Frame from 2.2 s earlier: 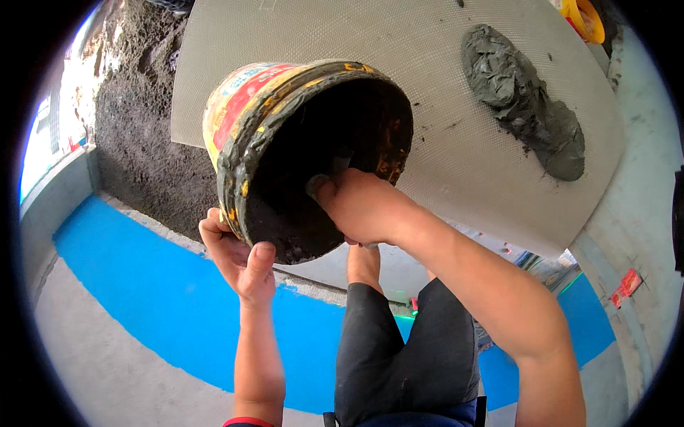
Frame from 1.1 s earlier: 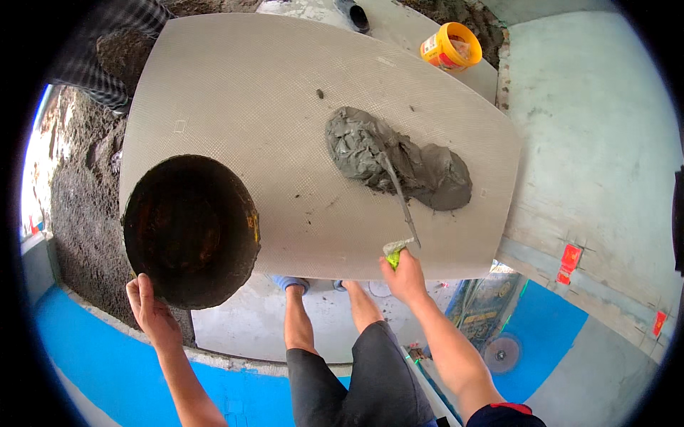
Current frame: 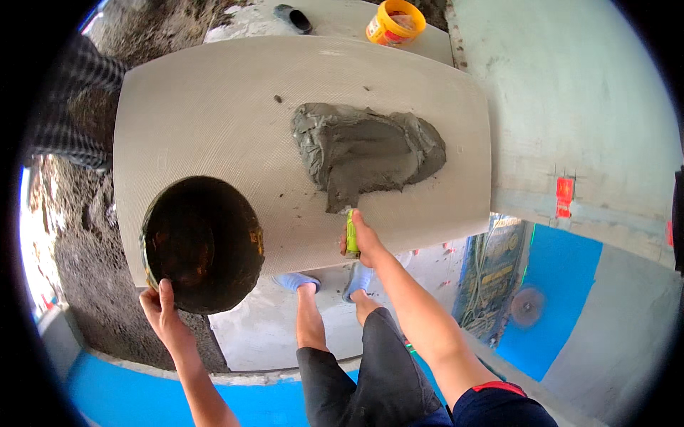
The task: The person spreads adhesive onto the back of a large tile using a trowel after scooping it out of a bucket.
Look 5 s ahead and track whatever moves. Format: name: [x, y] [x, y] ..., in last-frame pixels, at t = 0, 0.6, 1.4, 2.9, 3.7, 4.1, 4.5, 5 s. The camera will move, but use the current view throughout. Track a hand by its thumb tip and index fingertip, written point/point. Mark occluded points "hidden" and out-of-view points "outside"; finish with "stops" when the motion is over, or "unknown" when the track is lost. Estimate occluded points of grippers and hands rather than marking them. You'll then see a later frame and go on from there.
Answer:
mortar-stained yellow bucket: [203, 244] [395, 328] [433, 305] stops
green-handled trowel: [346, 208] [347, 211] [347, 211] [377, 262] [390, 285] [375, 269] [419, 295] [407, 169]
left hand: [160, 284]/[162, 292] [338, 362]/[330, 367] [310, 363]/[300, 363] [223, 215]/[186, 207] [211, 215]/[176, 206] [214, 212]/[178, 202] [217, 218]/[184, 211] [169, 233]/[144, 232]
right hand: [356, 212]/[343, 228] [405, 344]/[390, 339] [418, 312]/[410, 309] [366, 273]/[378, 265] [363, 291]/[365, 292] [329, 273]/[341, 269] [385, 313]/[385, 311] [430, 171]/[417, 191]

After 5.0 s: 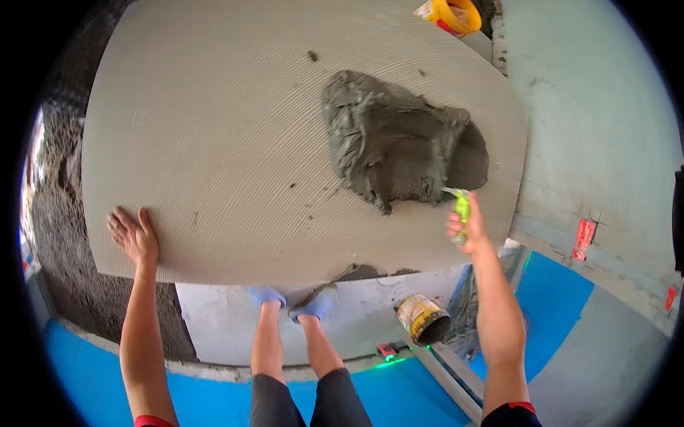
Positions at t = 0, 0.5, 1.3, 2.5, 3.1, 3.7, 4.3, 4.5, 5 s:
green-handled trowel: [451, 181] [276, 197] [266, 222] [346, 125] [194, 207] [186, 68] [343, 84] [438, 152] [225, 59]
right hand: [475, 190]/[456, 210] [296, 227]/[318, 228] [281, 247]/[283, 268] [346, 160]/[360, 180] [194, 217]/[217, 237] [173, 85]/[204, 70] [353, 112]/[377, 122] [451, 166]/[444, 186] [229, 52]/[239, 86]

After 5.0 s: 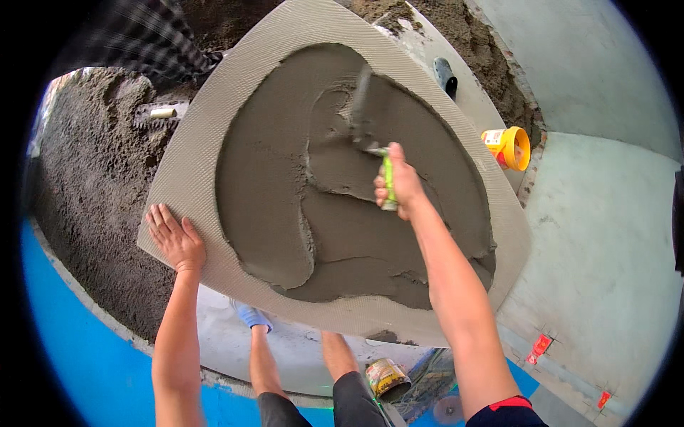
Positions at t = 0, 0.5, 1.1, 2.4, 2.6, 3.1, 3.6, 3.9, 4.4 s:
green-handled trowel: [369, 133] [347, 124] [436, 59] [264, 174] [277, 144] [328, 22] [375, 11] [338, 17] [337, 28]
right hand: [396, 151]/[385, 179] [368, 152]/[391, 147] [436, 76]/[446, 89] [305, 196]/[323, 197] [311, 169]/[330, 154] [347, 25]/[364, 43] [382, 24]/[388, 35] [358, 13]/[358, 25] [367, 25]/[368, 46]

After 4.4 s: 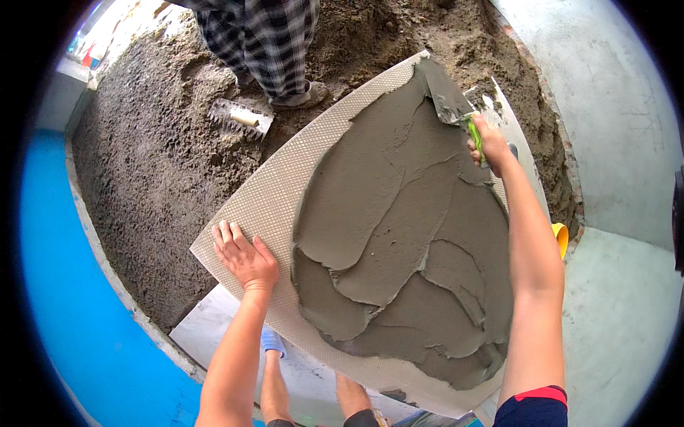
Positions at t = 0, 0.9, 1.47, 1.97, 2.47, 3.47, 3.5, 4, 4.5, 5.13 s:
green-handled trowel: [451, 107] [331, 217] [400, 161] [327, 251] [388, 147] [259, 316] [280, 319] [310, 330] [242, 299] [249, 302]
left hand: [256, 239]/[232, 224] [260, 235]/[237, 221] [262, 234]/[238, 220] [268, 380]/[264, 369] [280, 420]/[277, 417] [304, 420]/[305, 417] [305, 419]/[305, 417] [317, 424]/[317, 420] stops
right hand: [479, 114]/[473, 134] [368, 241]/[383, 241] [428, 175]/[426, 192] [358, 281]/[379, 269] [407, 163]/[406, 184] [288, 353]/[302, 350] [305, 356]/[317, 355] [311, 356]/[308, 362] [252, 341]/[270, 340] [260, 353]/[276, 344]

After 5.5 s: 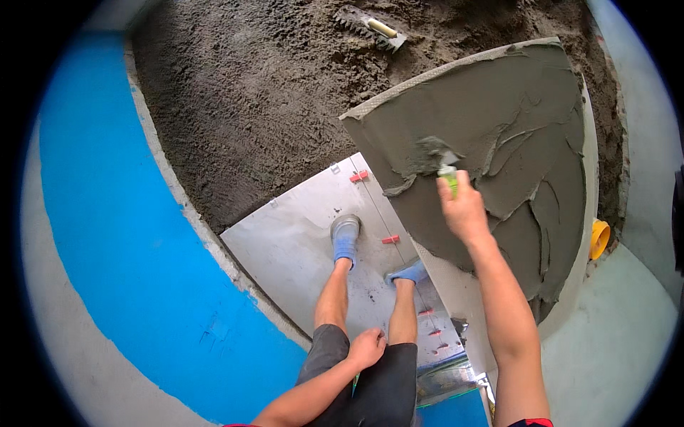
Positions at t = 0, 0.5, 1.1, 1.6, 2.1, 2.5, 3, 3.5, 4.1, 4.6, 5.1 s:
green-handled trowel: [433, 155] [395, 166] [507, 296] [516, 283] [510, 342] [481, 363] [466, 365] [474, 353] [463, 373] [497, 334] [462, 293]
left hand: [383, 339]/[380, 337] [378, 337]/[375, 334] [362, 335]/[359, 333] [351, 332]/[347, 329] [354, 329]/[349, 324] [334, 332]/[329, 336] [338, 333]/[335, 338] [341, 324]/[334, 329] [362, 326]/[354, 328] [361, 328]/[353, 330] [353, 336]/[347, 339]
right hand: [444, 181]/[456, 183] [406, 208]/[417, 215] [503, 299]/[486, 296] [499, 297]/[494, 304] [502, 343]/[492, 345] [479, 364]/[470, 357] [459, 373]/[448, 369] [459, 365]/[455, 363] [452, 383]/[444, 381] [491, 352]/[477, 353] [459, 322]/[451, 321]

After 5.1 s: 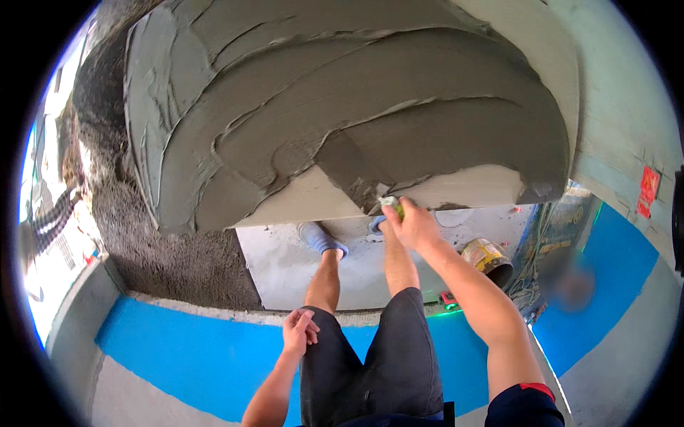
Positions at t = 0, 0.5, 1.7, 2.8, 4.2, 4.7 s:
green-handled trowel: [358, 179] [238, 209] [494, 213] [477, 190] [306, 237] [359, 195]
left hand: [310, 312]/[313, 316] [312, 319]/[314, 323] [331, 315]/[333, 321] [331, 317]/[333, 322] [340, 321]/[343, 328] [333, 324]/[338, 329]
right hand: [389, 207]/[403, 206] [248, 243]/[265, 238] [484, 238]/[477, 241] [494, 228]/[487, 231] [328, 268]/[341, 259] [363, 241]/[374, 235]

